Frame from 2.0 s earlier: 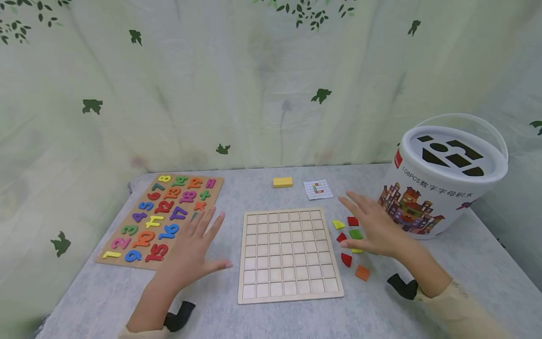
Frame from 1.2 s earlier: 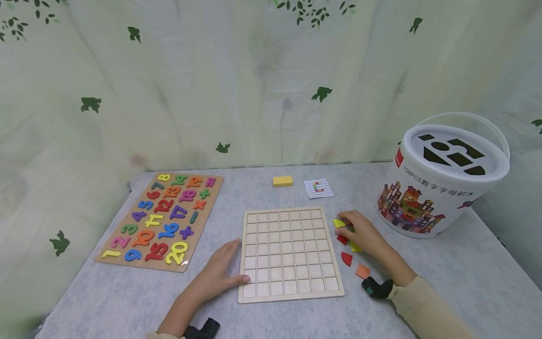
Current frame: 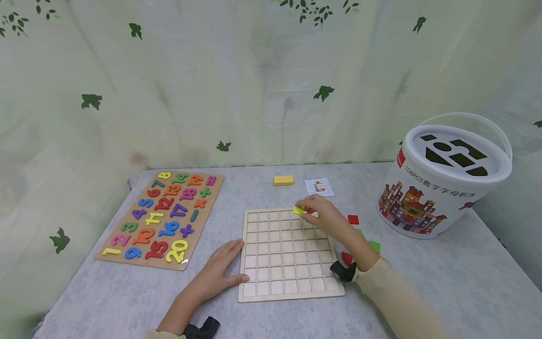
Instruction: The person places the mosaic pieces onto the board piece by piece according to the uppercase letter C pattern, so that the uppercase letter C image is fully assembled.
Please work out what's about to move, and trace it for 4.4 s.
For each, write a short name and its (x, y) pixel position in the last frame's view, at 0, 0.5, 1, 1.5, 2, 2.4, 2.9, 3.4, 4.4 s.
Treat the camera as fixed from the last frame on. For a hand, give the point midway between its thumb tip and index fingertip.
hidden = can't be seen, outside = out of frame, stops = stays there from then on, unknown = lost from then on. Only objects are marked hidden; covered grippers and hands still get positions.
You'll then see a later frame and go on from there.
yellow quarter-circle tile: (298, 211) (277, 222) stops
red square tile: (353, 219) (353, 219) (353, 219) (353, 219) (353, 219) (353, 219) (345, 222) (330, 211) (286, 223)
right hand: (290, 212) (269, 222) (266, 224) (269, 221) (312, 212) (335, 216) (335, 221) (320, 212) (276, 224)

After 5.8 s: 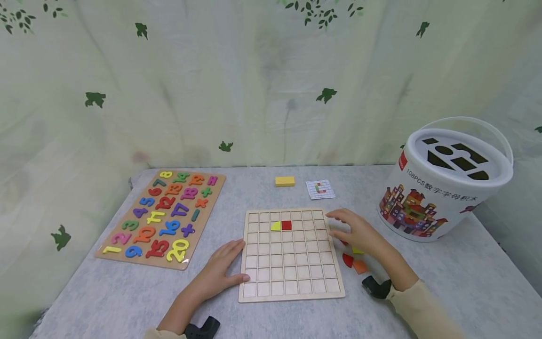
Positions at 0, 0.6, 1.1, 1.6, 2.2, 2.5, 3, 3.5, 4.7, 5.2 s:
yellow quarter-circle tile: (357, 250) (358, 248) (348, 237) (309, 214) (299, 223) stops
green square tile: (358, 234) (358, 234) (358, 234) (358, 234) (358, 234) (358, 234) (358, 234) (358, 234) (326, 219) (283, 228)
right hand: (320, 225) (343, 247) (335, 238) (299, 216) (287, 223) (287, 224) (292, 219) (332, 224) (316, 220) (275, 230)

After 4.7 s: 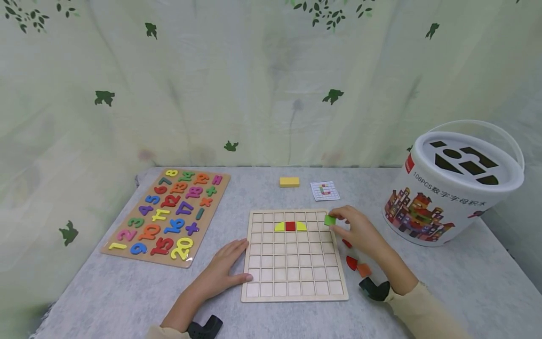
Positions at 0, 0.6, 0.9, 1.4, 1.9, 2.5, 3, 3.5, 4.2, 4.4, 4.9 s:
green square tile: (330, 220) (287, 229) (282, 236) stops
green square tile: (383, 253) (383, 253) (383, 253) (383, 253) (383, 253) (382, 253) (382, 253) (374, 252) (309, 245) (293, 251) (280, 248)
right hand: (320, 221) (279, 230) (273, 237) (272, 237) (280, 232) (340, 238) (362, 252) (362, 253) (301, 247) (284, 252) (271, 249)

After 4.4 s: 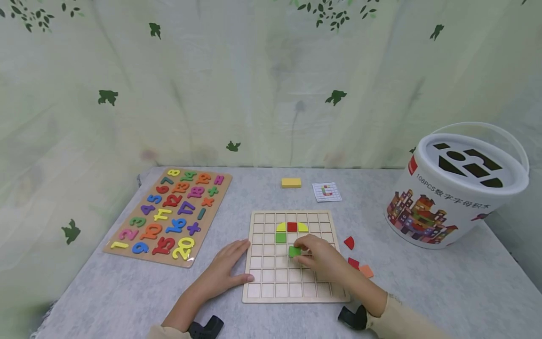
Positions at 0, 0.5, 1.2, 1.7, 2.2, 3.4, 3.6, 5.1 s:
green square tile: (295, 251) (281, 249) stops
red quarter-circle tile: (353, 263) (353, 263) (353, 263) (353, 263) (353, 264) (290, 263) (283, 261) (282, 261)
right hand: (286, 253) (273, 250) (282, 244) (331, 251) (344, 266) (282, 264) (275, 262) (333, 262)

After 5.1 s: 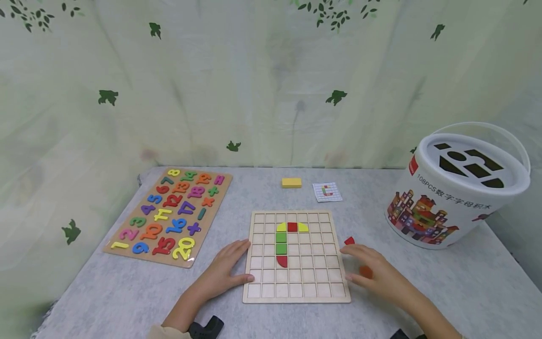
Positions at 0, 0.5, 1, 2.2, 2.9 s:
orange square tile: (366, 271) (367, 273) (344, 262) (294, 261) (294, 262)
right hand: (334, 263) (354, 274) (332, 262) (285, 261) (331, 243)

